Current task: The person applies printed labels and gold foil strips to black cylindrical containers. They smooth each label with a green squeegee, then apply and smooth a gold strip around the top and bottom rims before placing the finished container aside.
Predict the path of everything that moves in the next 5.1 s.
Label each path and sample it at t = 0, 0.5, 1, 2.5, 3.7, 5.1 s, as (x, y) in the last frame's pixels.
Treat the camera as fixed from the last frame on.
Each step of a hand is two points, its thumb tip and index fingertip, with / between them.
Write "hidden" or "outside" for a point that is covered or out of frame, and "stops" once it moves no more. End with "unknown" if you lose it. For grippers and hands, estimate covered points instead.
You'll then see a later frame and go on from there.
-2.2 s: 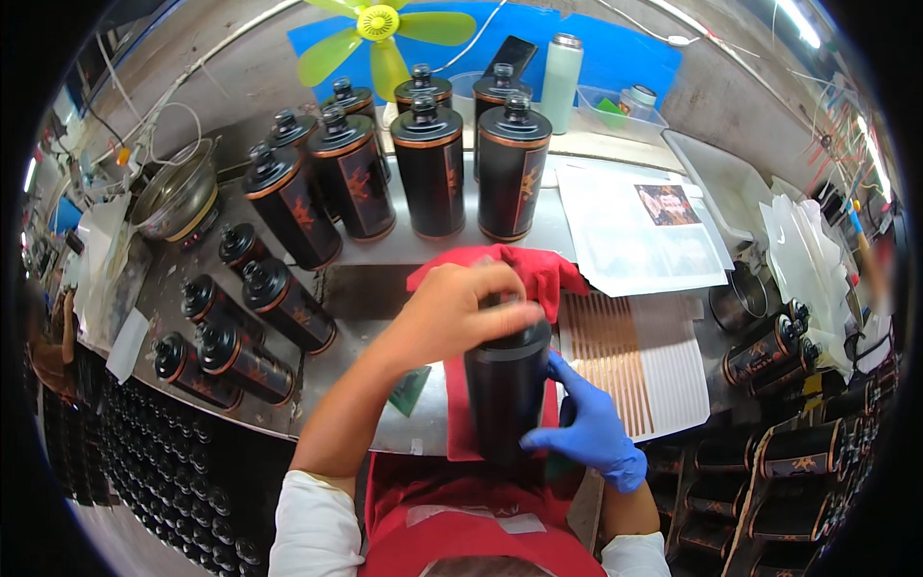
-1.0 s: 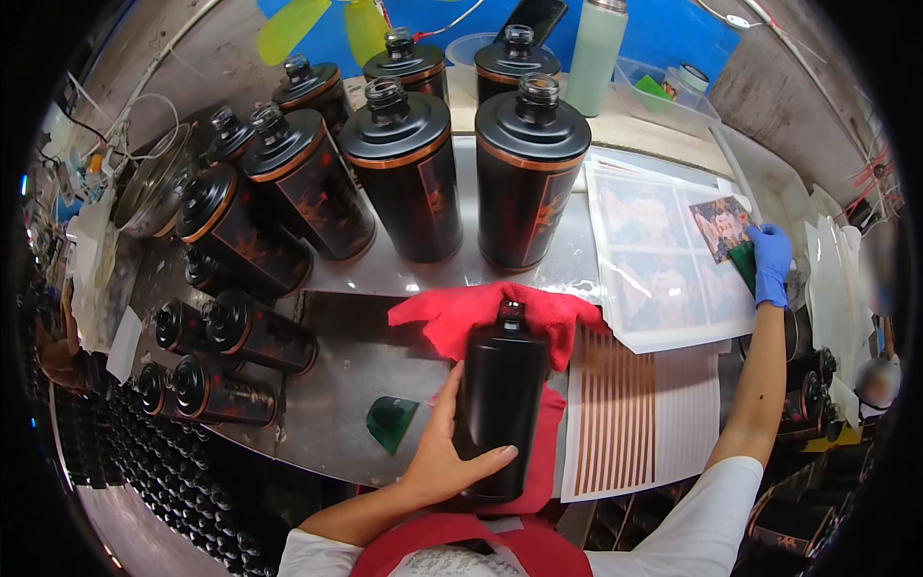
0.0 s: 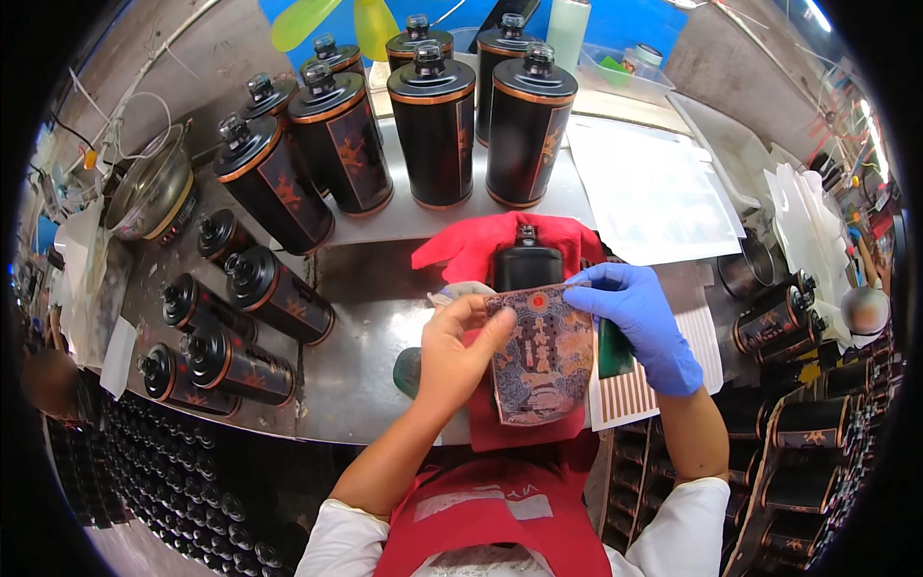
ornate printed label: (541, 353) (532, 326) (526, 331) stops
green squeegee: (613, 351) (590, 330) (594, 335) (597, 416) (539, 305) (558, 323)
green squeegee: (408, 372) (408, 372) (408, 372) (408, 372) (418, 373) (507, 324)
left hand: (501, 314)/(504, 308) (491, 274)/(490, 281) (490, 290)/(462, 252) (486, 363)/(468, 313) (425, 375)/(407, 354) (505, 309)/(490, 294)
right hand: (572, 299)/(570, 293) (561, 276)/(559, 275) (573, 279)/(571, 272) (565, 373)/(564, 343) (544, 321)/(536, 291) (561, 317)/(572, 284)

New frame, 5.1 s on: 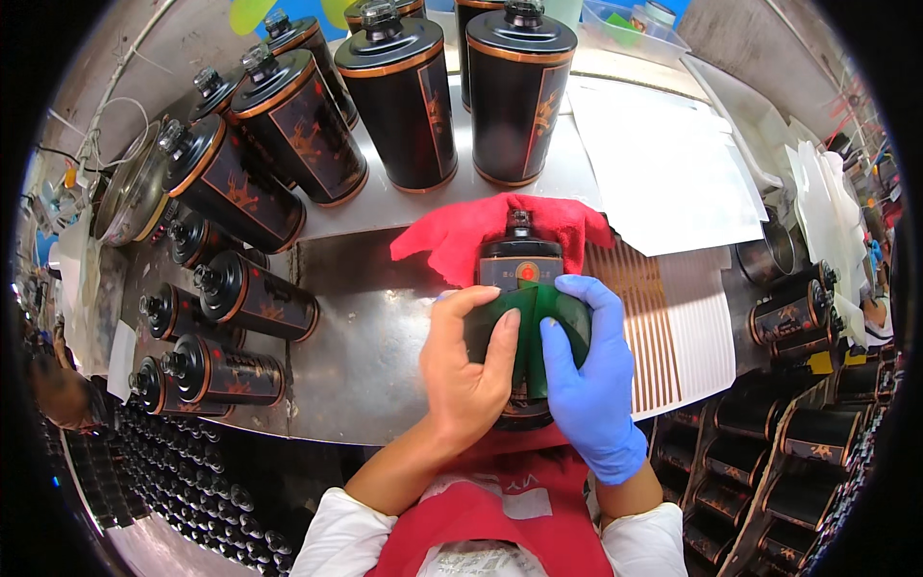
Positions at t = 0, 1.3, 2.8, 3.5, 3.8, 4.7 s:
ornate printed label: (521, 277) (521, 277) (534, 326) (537, 338) (535, 337) (522, 336)
green squeegee: (560, 332) (569, 343) (520, 332) (538, 238) (633, 215) (675, 445)
green squeegee: (499, 332) (442, 356) (406, 374) stops
left hand: (497, 315)/(480, 297) (442, 345)/(427, 332) (501, 407)/(483, 346) (509, 410)/(481, 357) (528, 429)/(461, 327) (513, 416)/(467, 324)
right hand: (564, 324)/(578, 286) (577, 330)/(586, 304) (548, 351)/(544, 343) (548, 259)/(549, 225) (653, 217)/(648, 192) (681, 408)/(677, 408)

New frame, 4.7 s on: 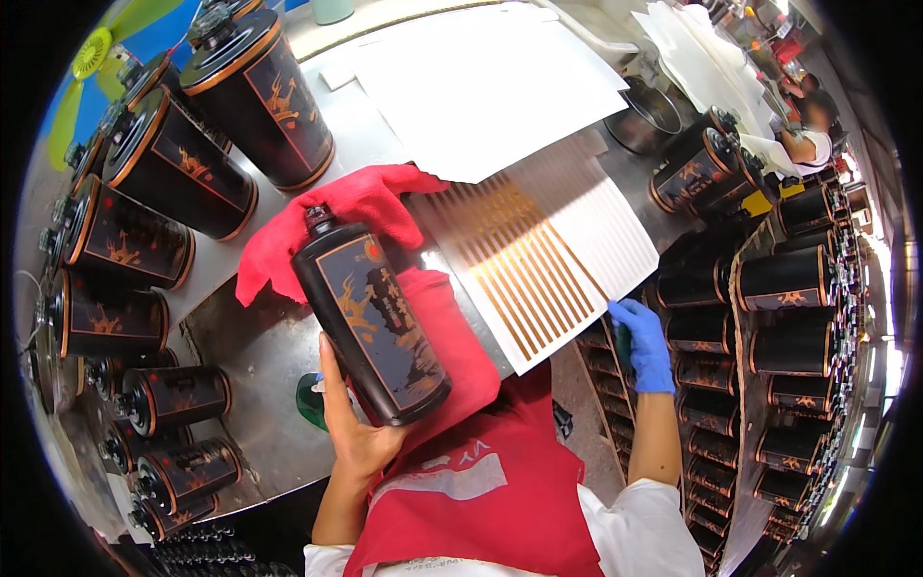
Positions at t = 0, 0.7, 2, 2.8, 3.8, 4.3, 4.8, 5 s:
ornate printed label: (381, 323) (353, 321) (353, 321) (353, 321) (349, 324) (336, 325) hidden hidden
green squeegee: (623, 346) (684, 411) (574, 207) (566, 205) (524, 253) (496, 255) (455, 273) (441, 282)
gold foil strip: (580, 267) (560, 395) (407, 221) (420, 222) (365, 241) (353, 251) (336, 257) (330, 257)
left hand: (418, 400)/(320, 338) (502, 415)/(518, 414) (314, 270)/(302, 270) (311, 301)/(287, 305) (459, 405)/(420, 351) (454, 435)/(367, 367) (448, 424)/(367, 358) (451, 437)/(354, 363)
right hand: (611, 308)/(608, 309) (605, 391)/(596, 359) (516, 170)/(523, 176) (511, 166)/(523, 180) (450, 201)/(457, 207) (426, 212)/(434, 219) (379, 234)/(386, 241) (366, 238)/(372, 243)

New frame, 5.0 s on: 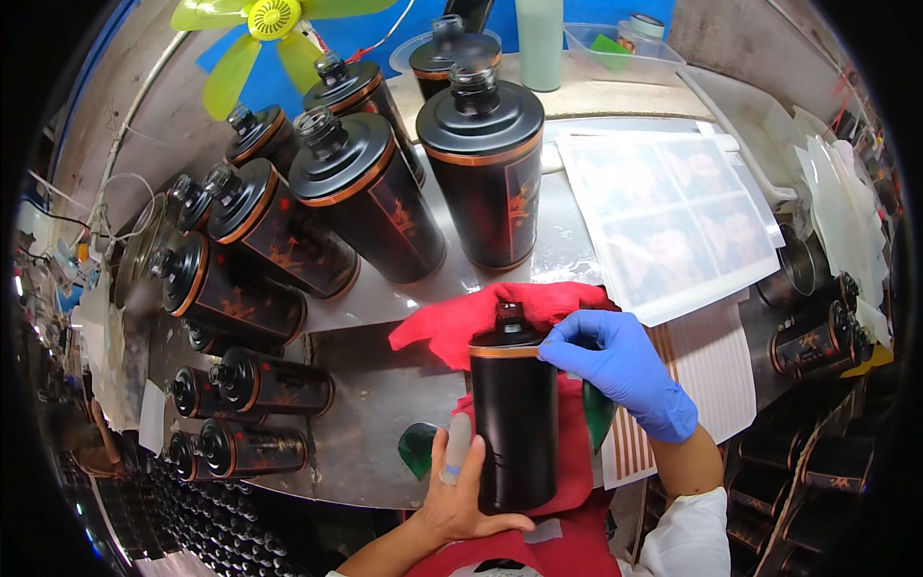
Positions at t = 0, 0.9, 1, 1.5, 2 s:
green squeegee: (597, 410) (608, 407) (611, 410) (617, 391) (552, 360)
left hand: (534, 524)/(485, 441) (539, 533)/(513, 440) (513, 506)/(483, 427) (516, 351)/(456, 286) (556, 499)/(531, 414)
right hand: (548, 349)/(548, 351) (567, 343)/(575, 347) (569, 347)/(574, 354) (621, 376)/(613, 348) (559, 349)/(569, 311)

